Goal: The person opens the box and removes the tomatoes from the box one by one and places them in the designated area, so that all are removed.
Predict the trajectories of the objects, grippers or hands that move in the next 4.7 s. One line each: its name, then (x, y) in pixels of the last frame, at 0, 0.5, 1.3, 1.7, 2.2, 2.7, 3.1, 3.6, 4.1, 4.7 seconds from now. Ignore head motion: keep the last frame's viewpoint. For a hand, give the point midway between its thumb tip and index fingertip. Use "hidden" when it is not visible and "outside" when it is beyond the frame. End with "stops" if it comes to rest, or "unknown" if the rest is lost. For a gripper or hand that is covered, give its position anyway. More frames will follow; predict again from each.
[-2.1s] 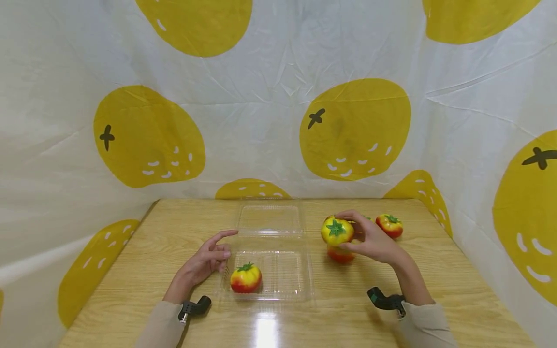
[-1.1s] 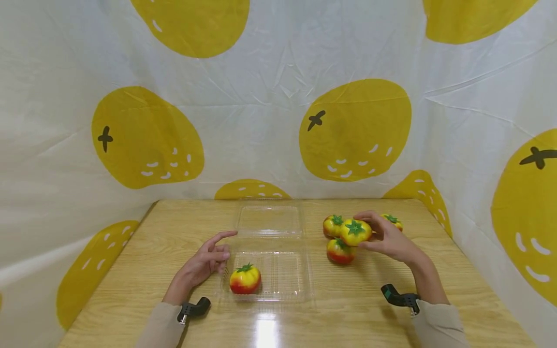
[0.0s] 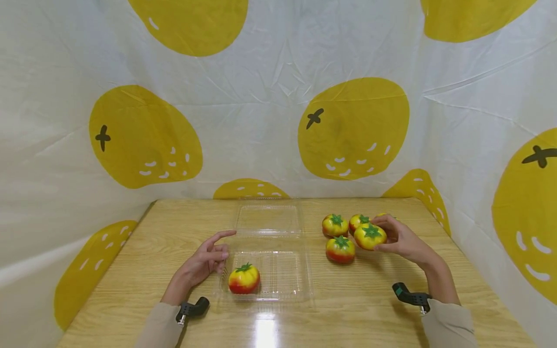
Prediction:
yellow-red tomato: (370, 237) (371, 241) (371, 246) stops

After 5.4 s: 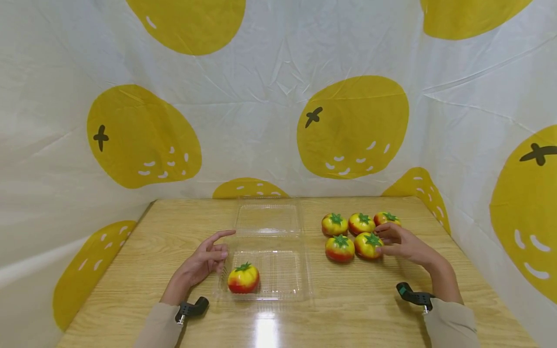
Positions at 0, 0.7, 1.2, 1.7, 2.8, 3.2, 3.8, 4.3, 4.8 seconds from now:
right hand: (383, 241) (384, 233) (382, 230) (380, 227) (365, 226) (359, 226) (350, 227) (342, 228) (332, 233)

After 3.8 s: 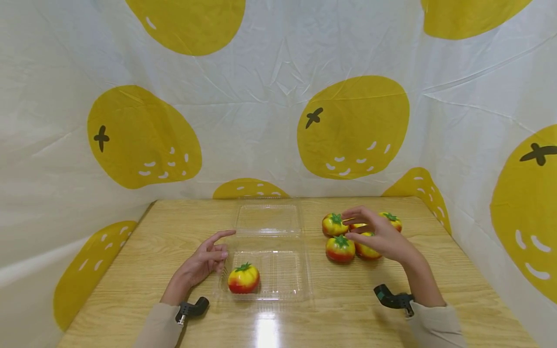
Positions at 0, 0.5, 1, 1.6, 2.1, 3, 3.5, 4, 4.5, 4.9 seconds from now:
right hand: (351, 227) (342, 229) (332, 233) (313, 241) (292, 247) (262, 253) (249, 261) (247, 271) (245, 276) (245, 276)

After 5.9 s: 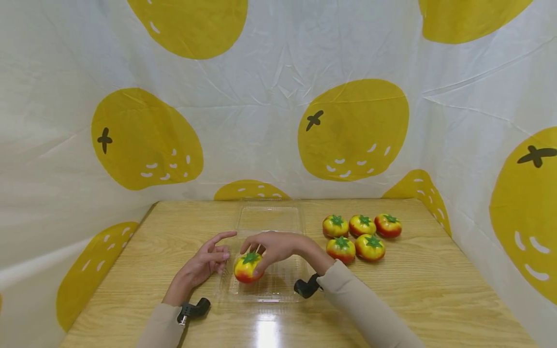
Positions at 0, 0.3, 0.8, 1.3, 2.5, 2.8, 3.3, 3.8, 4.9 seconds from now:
yellow-red tomato: (249, 268) (251, 263) (257, 259) (268, 253) (298, 246) (303, 247) (320, 243) (331, 241) (357, 235)
right hand: (252, 266) (254, 261) (260, 259) (270, 252) (301, 245) (307, 245) (324, 242) (335, 241) (362, 235)

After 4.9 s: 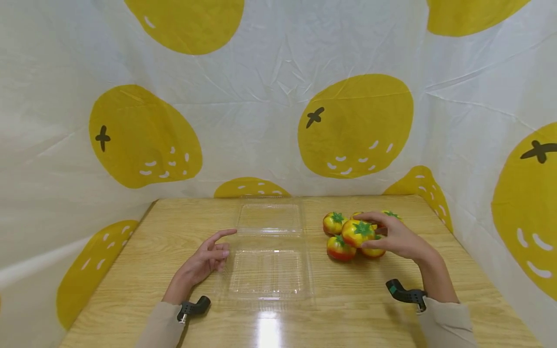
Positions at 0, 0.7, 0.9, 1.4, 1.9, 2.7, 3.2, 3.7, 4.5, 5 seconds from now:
yellow-red tomato: (359, 233) (371, 233) (375, 232) (387, 231) (396, 233) (401, 240) (401, 244) stops
right hand: (364, 233) (377, 231) (381, 230) (392, 230) (402, 231) (406, 238) (407, 243) stops

